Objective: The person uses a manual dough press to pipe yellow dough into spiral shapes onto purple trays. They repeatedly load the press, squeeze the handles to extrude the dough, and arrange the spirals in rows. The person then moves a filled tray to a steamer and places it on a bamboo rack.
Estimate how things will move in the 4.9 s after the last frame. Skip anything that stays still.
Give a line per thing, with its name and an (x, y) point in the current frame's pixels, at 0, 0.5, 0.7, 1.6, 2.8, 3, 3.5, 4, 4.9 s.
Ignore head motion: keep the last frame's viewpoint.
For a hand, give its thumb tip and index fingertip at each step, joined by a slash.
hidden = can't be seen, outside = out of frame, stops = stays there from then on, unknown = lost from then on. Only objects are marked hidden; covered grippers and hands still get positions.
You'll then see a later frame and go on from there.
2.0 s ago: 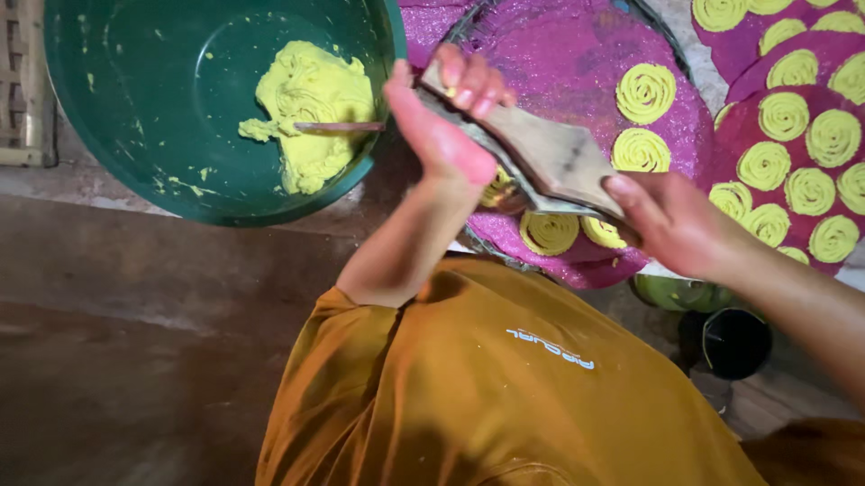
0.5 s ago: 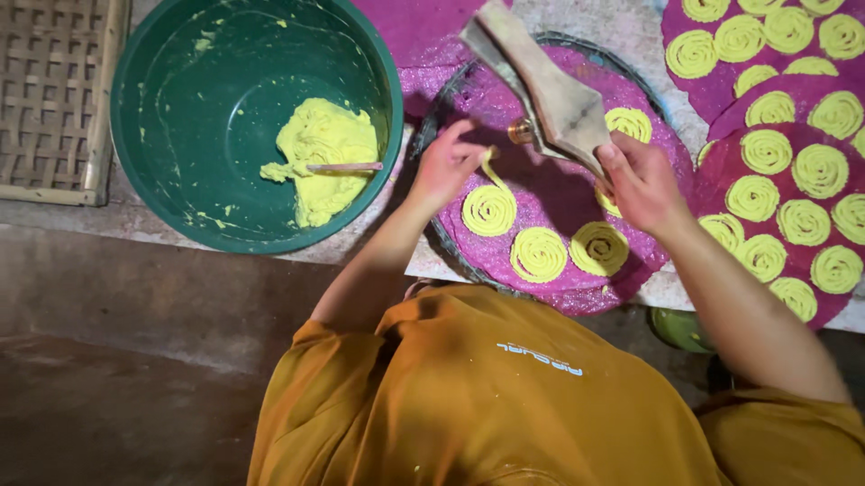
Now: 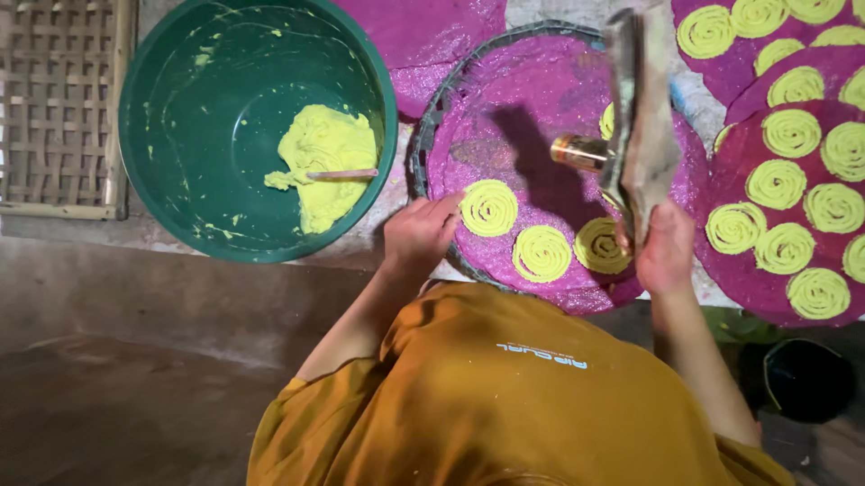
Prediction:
wooden dough press: (635, 149) (684, 162) (686, 170) (409, 383) (181, 143) (173, 156) (171, 147) (179, 138) (221, 120)
small wooden spatula: (328, 175) (328, 175) (328, 175) (328, 175) hidden hidden hidden (253, 118) (123, 164)
left hand: (454, 212)/(461, 193) (449, 236)/(455, 214) (444, 241)/(452, 215) (399, 372)/(418, 336) (221, 148)/(152, 121) (213, 148)/(157, 123) (210, 136)/(155, 114) (206, 138)/(163, 103) (189, 112)/(205, 75)
right hand: (671, 210)/(628, 206) (714, 221)/(666, 208) (710, 230)/(662, 220) (498, 404)/(516, 334) (337, 112)/(332, 100) (311, 100)/(322, 93) (352, 173)/(355, 170) (362, 108)/(348, 101) (291, 113)/(273, 107)

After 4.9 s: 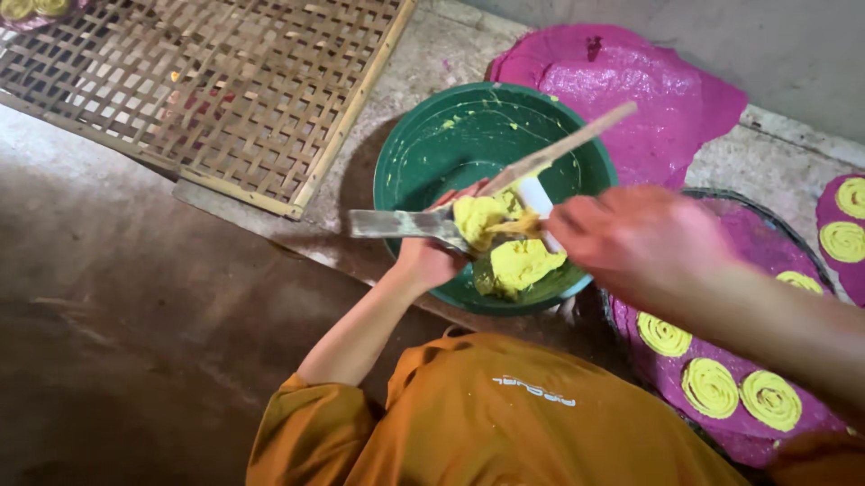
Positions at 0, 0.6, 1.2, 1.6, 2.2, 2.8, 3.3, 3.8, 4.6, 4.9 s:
wooden dough press: (473, 213) (461, 215) (472, 202) (416, 178) (444, 161) (599, 249) (673, 343) (747, 297) (731, 290) (724, 282)
small wooden spatula: (514, 225) (476, 232) (489, 216) (484, 178) (494, 209) (493, 221) stops
left hand: (460, 201)/(479, 183) (475, 237)/(480, 195) (479, 226)/(472, 169) (442, 185)/(405, 141) (460, 179)/(420, 124) (545, 292)/(571, 281) (653, 321)/(659, 314) (705, 315)/(755, 239) (647, 188)/(658, 200) (631, 181)/(649, 193)
right hand: (594, 236)/(581, 227) (523, 246)/(522, 236) (542, 233)/(527, 215) (552, 219)/(533, 185) (519, 244)/(519, 219) (717, 232)/(695, 158) (730, 393)/(741, 374) (822, 352)/(729, 357) (785, 333)/(769, 376) (780, 329)/(766, 379)

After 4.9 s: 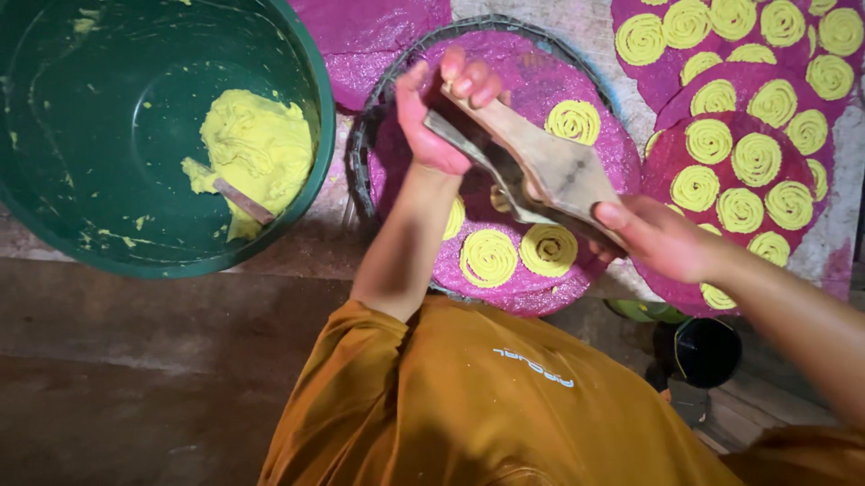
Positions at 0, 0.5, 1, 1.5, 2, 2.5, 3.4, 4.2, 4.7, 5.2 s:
wooden dough press: (547, 173) (528, 175) (527, 155) (586, 164) (650, 207) (751, 204) (821, 214) (761, 177) (752, 199) (705, 187)
strand of yellow dough: hidden hidden (489, 199) (489, 199) (489, 199) (489, 199) (528, 159) (381, 70) (412, 55) hidden
left hand: (420, 69)/(444, 83) (392, 67)/(423, 83) (380, 41)/(414, 58) (443, 49)/(478, 63) (489, 60)/(538, 88) (615, 11)/(671, 73) (513, 154)/(529, 138) (426, 95)/(431, 59) (409, 59)/(411, 29) (358, 122)/(333, 90)
right hand: (604, 206)/(598, 247) (588, 206)/(585, 249) (578, 186)/(576, 224) (641, 188)/(637, 232) (729, 259)/(694, 283) (817, 270)/(744, 268) outside/(776, 244) (814, 248)/(737, 220) (786, 264)/(711, 242) (741, 241)/(676, 223)

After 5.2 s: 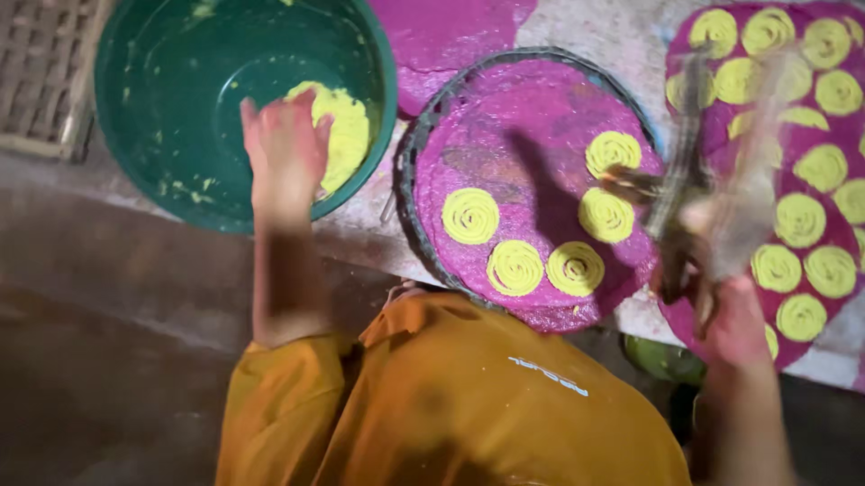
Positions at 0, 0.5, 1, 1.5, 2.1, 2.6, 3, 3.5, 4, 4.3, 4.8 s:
wooden dough press: (710, 209) (550, 168) (538, 160) (536, 148) (526, 141) (582, 140) (522, 151) (618, 134) (626, 125) (670, 139) (708, 206)
left hand: (350, 103)/(331, 71) (434, 54)/(457, 78) (422, 46)/(451, 71) (412, 26)/(446, 52) (393, 17)/(432, 44) (466, 16)/(498, 39) (400, 31)/(431, 55) outside/(547, 20) (555, 145)/(565, 120) (509, 159)/(512, 140) (493, 193)/(503, 177)
right hand: (740, 271)/(676, 245) (598, 193)/(596, 224) (581, 186)/(580, 216) (582, 181)/(587, 224) (573, 172)/(577, 213) (627, 165)/(633, 205) (569, 181)/(578, 225) (663, 170)/(654, 191) (659, 168)/(651, 198) (693, 192)/(655, 207) (715, 266)/(662, 251)

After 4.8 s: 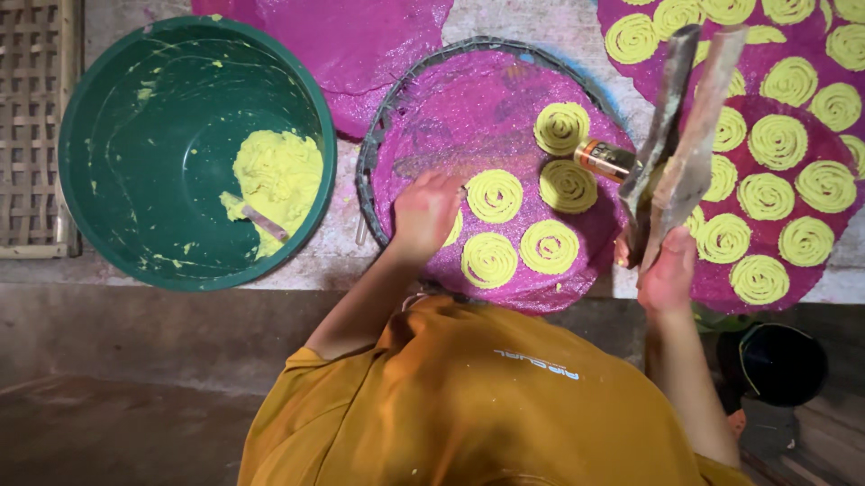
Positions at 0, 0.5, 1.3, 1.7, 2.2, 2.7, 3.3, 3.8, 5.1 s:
wooden dough press: (673, 169) (682, 180) (643, 168) (406, 324) (368, 411) (230, 260) (181, 215) (192, 243) (235, 206)
small wooden spatula: (258, 219) (258, 219) (258, 219) (258, 219) (258, 219) (279, 202) (306, 182) hidden (262, 247)
round dark-rimmed tray with purple liner: (496, 173) (496, 173) (472, 175) (587, 148) stops
left hand: (456, 197)/(463, 179) (451, 208)/(462, 190) (364, 194)/(347, 176) (388, 311)/(374, 259) (324, 342)/(343, 316) (284, 274)/(293, 244) (220, 216)/(173, 191) (203, 234)/(159, 208) (271, 232)/(217, 182)
right hand: (689, 231)/(638, 222) (696, 236)/(646, 224) (647, 249)/(594, 233) (495, 352)/(487, 289) (468, 430)/(471, 359) (416, 149)/(440, 121) (343, 202)/(328, 183) (348, 182)/(355, 181) (381, 229)/(336, 213)

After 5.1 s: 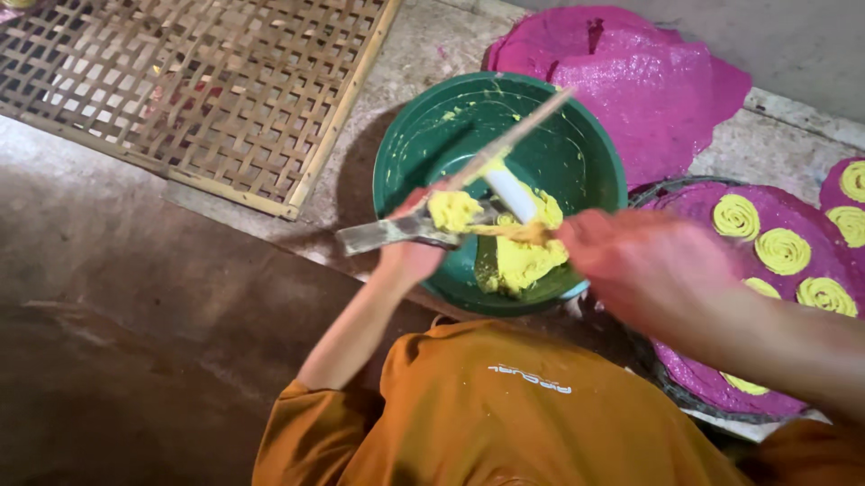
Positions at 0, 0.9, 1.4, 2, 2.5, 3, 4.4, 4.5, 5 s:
wooden dough press: (453, 209) (460, 208) (419, 163) (421, 139) (626, 277) (631, 335) (708, 298) (692, 296) (748, 313)
small wooden spatula: (507, 231) (485, 229) (459, 243) (502, 245) (475, 236) stops
left hand: (463, 239)/(454, 188) (467, 229)/(461, 182) (442, 189)/(429, 149) (435, 158)/(382, 117) (576, 322)/(610, 298) (621, 350)/(644, 314) (612, 197)/(642, 200) (603, 189)/(634, 192) (641, 257)/(660, 262)
right hand: (597, 254)/(566, 230) (530, 243)/(522, 231) (502, 274)/(489, 244) (547, 259)/(541, 237) (775, 249)/(685, 173) (672, 359)/(684, 347) (766, 353)/(741, 385) (749, 350)/(722, 376) (834, 374)/(757, 395)

